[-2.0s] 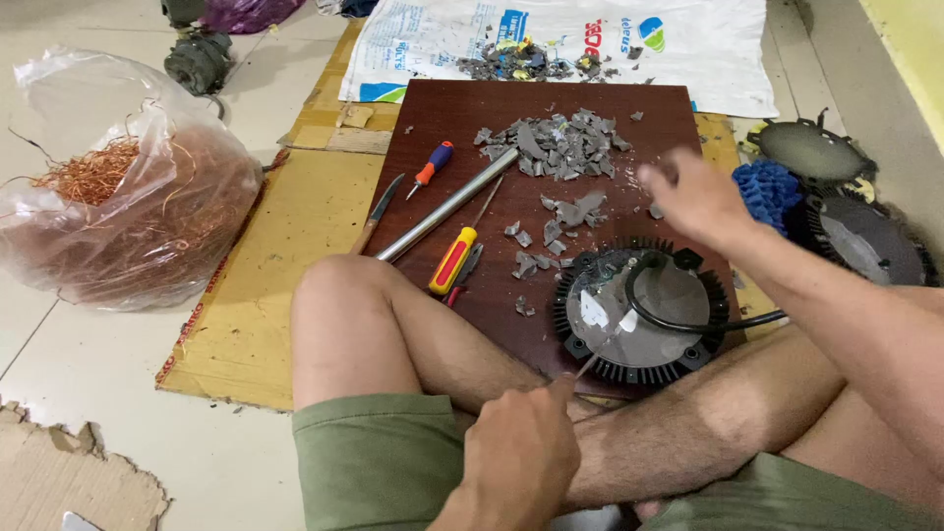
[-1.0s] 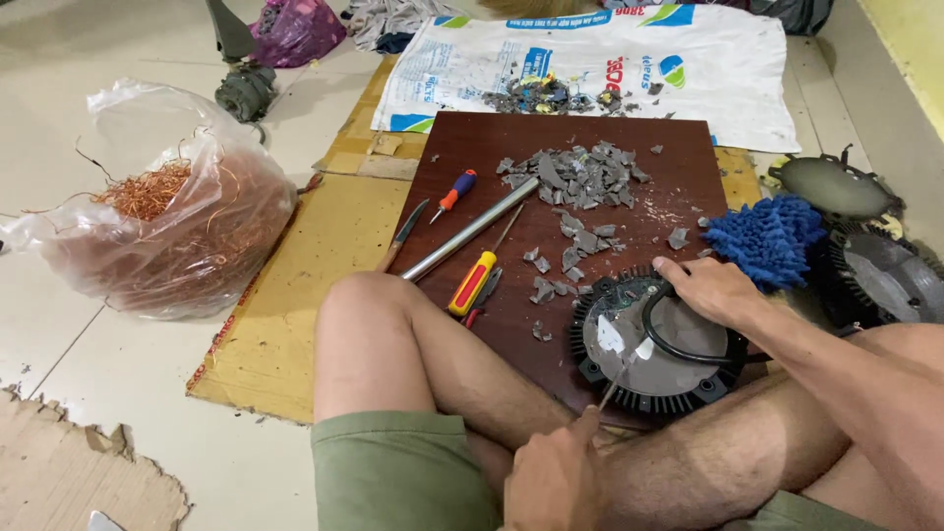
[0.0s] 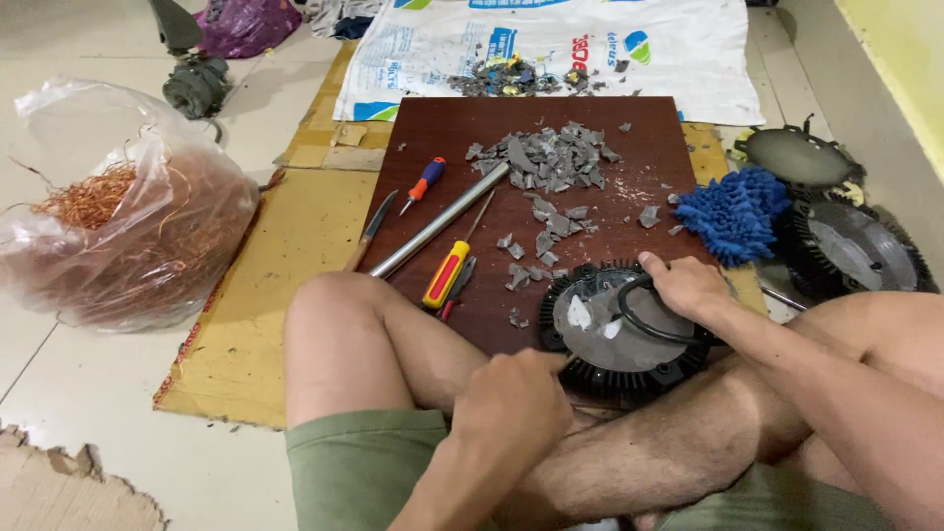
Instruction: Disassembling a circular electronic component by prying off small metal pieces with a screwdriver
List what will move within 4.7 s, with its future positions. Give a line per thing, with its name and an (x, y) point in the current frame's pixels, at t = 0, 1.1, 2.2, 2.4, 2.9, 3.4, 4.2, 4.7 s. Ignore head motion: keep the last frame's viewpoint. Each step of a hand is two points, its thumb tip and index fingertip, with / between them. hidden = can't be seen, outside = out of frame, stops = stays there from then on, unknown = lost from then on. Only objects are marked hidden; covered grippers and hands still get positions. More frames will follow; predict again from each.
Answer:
long screwdriver with dark handle: (566, 363) (593, 330) (573, 316) (576, 336) (565, 339) (560, 335) (560, 342) (540, 353)
large gray broken fragment: hidden hidden (605, 294) (602, 302) (592, 302) (594, 295) (648, 152) (622, 213)
left hand: (543, 391)/(563, 390) (574, 367)/(584, 368) (561, 335)/(574, 332) (554, 369)/(573, 343) (539, 379)/(557, 345) (538, 372)/(556, 340) (541, 374)/(558, 345) (509, 404)/(534, 382)
right hand: (641, 251)/(663, 281) (656, 252)/(677, 287) (653, 244)/(660, 268) (606, 256)/(632, 226) (607, 317)/(589, 290) (626, 292)/(604, 289) (648, 149)/(645, 130) (626, 249)/(658, 254)

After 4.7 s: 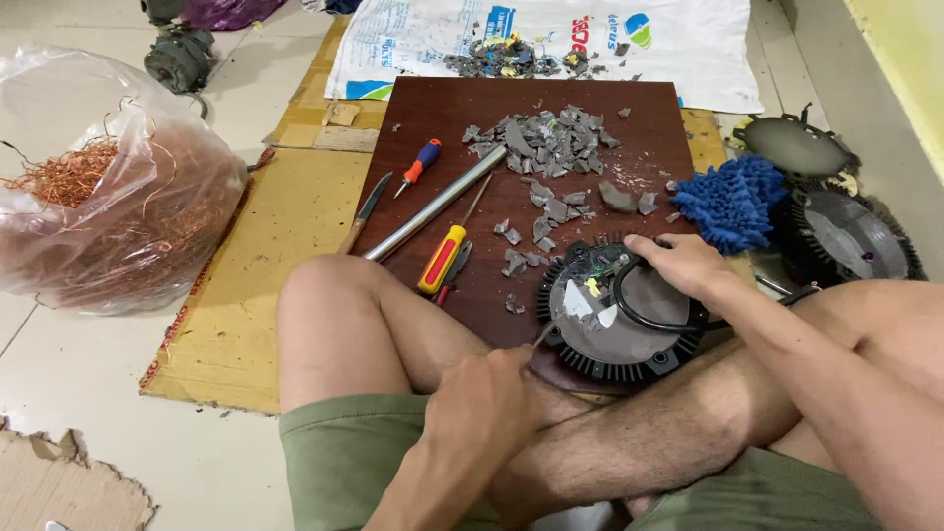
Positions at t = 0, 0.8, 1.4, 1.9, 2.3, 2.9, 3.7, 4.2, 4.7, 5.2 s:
round black finned housing with cable: (621, 311) (623, 310) (624, 297) (623, 296) (625, 291) (612, 318) (610, 318) stops
long screwdriver with dark handle: (538, 339) (555, 331) (548, 312) (545, 312) (551, 302) (523, 289) (535, 318) (524, 335) hidden hidden
left hand: (506, 390)/(532, 368) (556, 382)/(561, 388) (525, 357)/(532, 354) (525, 380)/(532, 325) (538, 357)/(538, 313) (518, 329)/(516, 299) (507, 370)/(526, 327) (486, 375)/(510, 357) (497, 353)/(504, 365) (508, 333)/(521, 356)
right hand: (626, 235)/(657, 240) (625, 236)/(649, 243) (644, 225)/(652, 260) (643, 226)/(653, 246) (647, 228)/(654, 256) (626, 245)/(639, 271) (623, 246)/(634, 262) (574, 252)/(597, 225) (605, 250)/(623, 250) (605, 250)/(621, 247)

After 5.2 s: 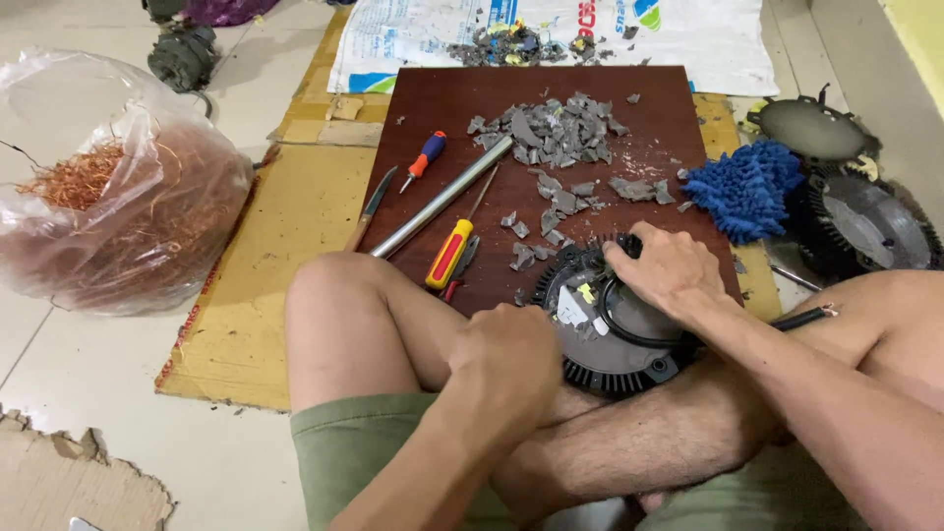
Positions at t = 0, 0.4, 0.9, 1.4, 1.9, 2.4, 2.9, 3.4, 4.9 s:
round black finned housing with cable: (615, 317) (616, 310) (618, 300) (618, 297) (627, 299) (620, 298) stops
long screwdriver with dark handle: hidden hidden (545, 322) (548, 325) (549, 321) (549, 317) (555, 333) (559, 325) (541, 299)
left hand: (516, 330)/(530, 353) (526, 321)/(534, 333) (538, 391)/(538, 336) (547, 382)/(544, 337) (533, 316)/(543, 322) (547, 362)/(546, 353) (553, 357)/(551, 335) (557, 352)/(555, 326) (511, 335)/(529, 301)
right hand: (615, 243)/(631, 239) (608, 248)/(619, 240) (622, 238)/(638, 225) (627, 236)/(641, 220) (626, 237)/(635, 225) (616, 232)/(628, 205) (625, 232)/(639, 229) (637, 226)/(649, 215) (630, 227)/(647, 227)

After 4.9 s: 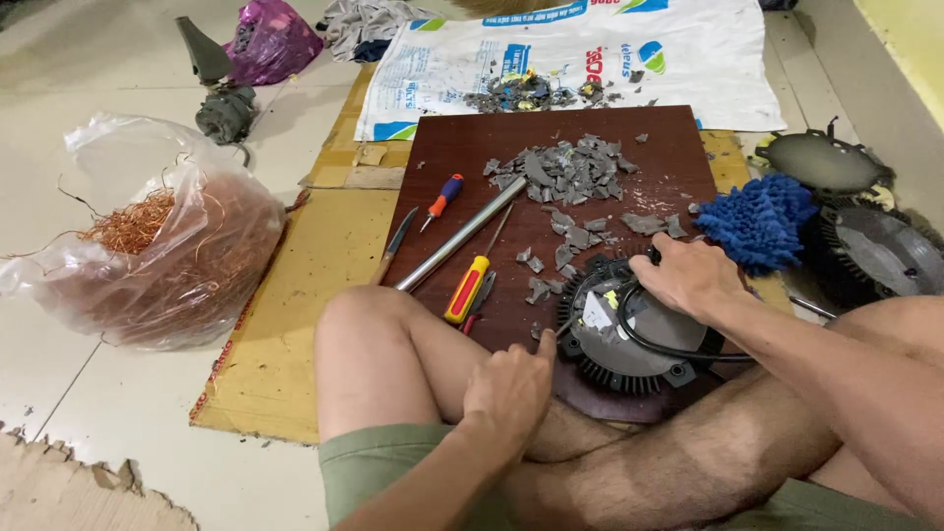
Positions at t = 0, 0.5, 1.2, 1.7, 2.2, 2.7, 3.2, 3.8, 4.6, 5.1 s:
round black finned housing with cable: (637, 324) (637, 324) (634, 338) (631, 343) (640, 338) (638, 338) (635, 339) (645, 318) (639, 324) (640, 341)
long screwdriver with dark handle: (558, 330) (561, 346) (551, 355) (561, 357) (571, 354) (590, 368) (562, 341) (573, 334) (542, 294) (582, 356)
left hand: (529, 366)/(546, 333) (549, 360)/(562, 349) (534, 371)/(538, 355) (546, 382)/(552, 378) (567, 390)/(568, 380) (596, 378)/(595, 375) (548, 378)/(554, 360) (564, 356)/(568, 335) (543, 327)/(542, 325) (561, 376)/(582, 376)
right hand: (642, 260)/(659, 259) (644, 260)/(661, 256) (640, 272)/(654, 264) (641, 276)/(657, 268) (650, 272)/(667, 273) (643, 275)/(664, 270) (644, 276)/(665, 277) (657, 263)/(673, 260) (647, 265)/(661, 256) (650, 279)/(679, 270)

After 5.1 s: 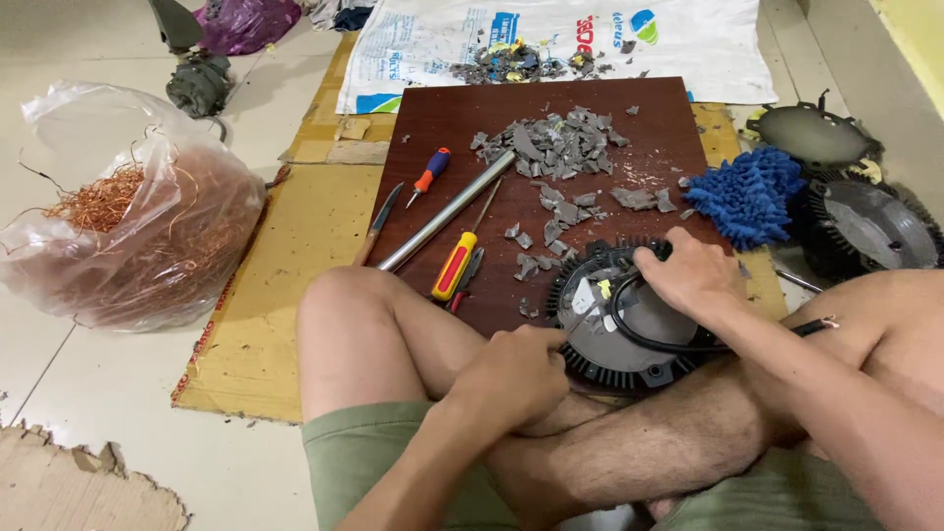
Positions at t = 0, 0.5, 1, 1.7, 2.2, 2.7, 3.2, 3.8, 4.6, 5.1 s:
long screwdriver with dark handle: (569, 330) (582, 334) (594, 327) (602, 320) (572, 293) (573, 317) (582, 306) (592, 293) (589, 303) (580, 306)
left hand: (548, 351)/(569, 350) (562, 350)/(579, 361) (596, 374)/(605, 367) (612, 385)/(598, 335) (572, 320)/(577, 316) (568, 330)/(560, 329) (599, 333)/(591, 349) (592, 321)/(595, 306) (588, 349)/(584, 342) (561, 345)/(567, 346)
right hand: (639, 253)/(667, 244) (602, 235)/(623, 242) (627, 237)/(648, 241) (633, 230)/(653, 230) (620, 234)/(640, 240) (624, 232)/(642, 236) (615, 231)/(629, 235) (640, 227)/(653, 232) (633, 233)/(646, 235) (631, 232)/(641, 236)

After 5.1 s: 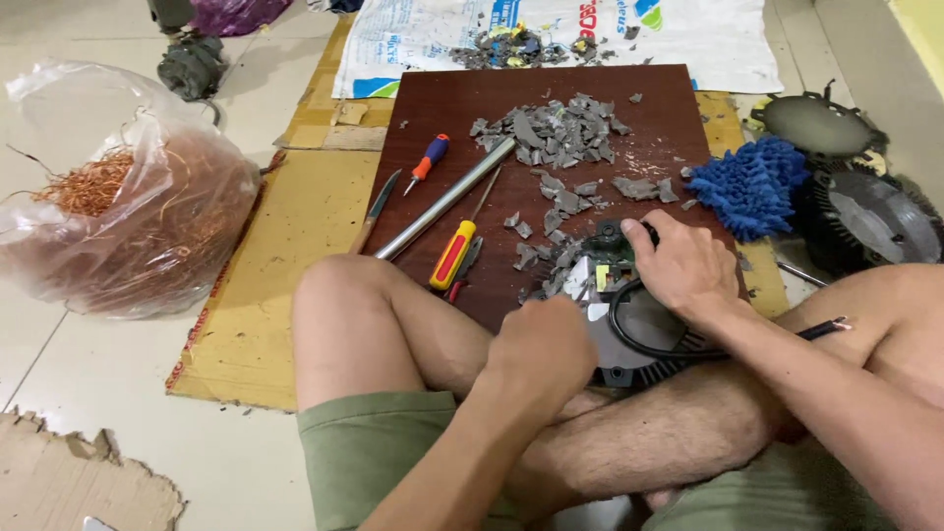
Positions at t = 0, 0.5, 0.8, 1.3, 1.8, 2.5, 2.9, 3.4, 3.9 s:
round black finned housing with cable: (628, 311) (624, 312) (620, 304) (622, 291) (627, 285) (626, 286) (631, 282) (614, 297) (616, 299)
long screwdriver with dark handle: (580, 299) (570, 311) (536, 343) (553, 315) (549, 306) (555, 310) (566, 305) (553, 321) (524, 313)
left hand: (560, 339)/(565, 339) (546, 358)/(563, 360) (512, 383)/(531, 374) (554, 369)/(546, 358) (529, 339)/(541, 318) (544, 334)/(553, 320) (558, 360)/(561, 319) (546, 353)/(550, 327) (501, 328)/(524, 322)
right hand: (633, 223)/(643, 228) (610, 230)/(635, 228) (605, 226)/(631, 222) (620, 225)/(650, 213) (630, 220)/(657, 222) (616, 219)/(653, 211) (630, 214)/(666, 205) (618, 231)/(656, 229) (619, 232)/(655, 232)

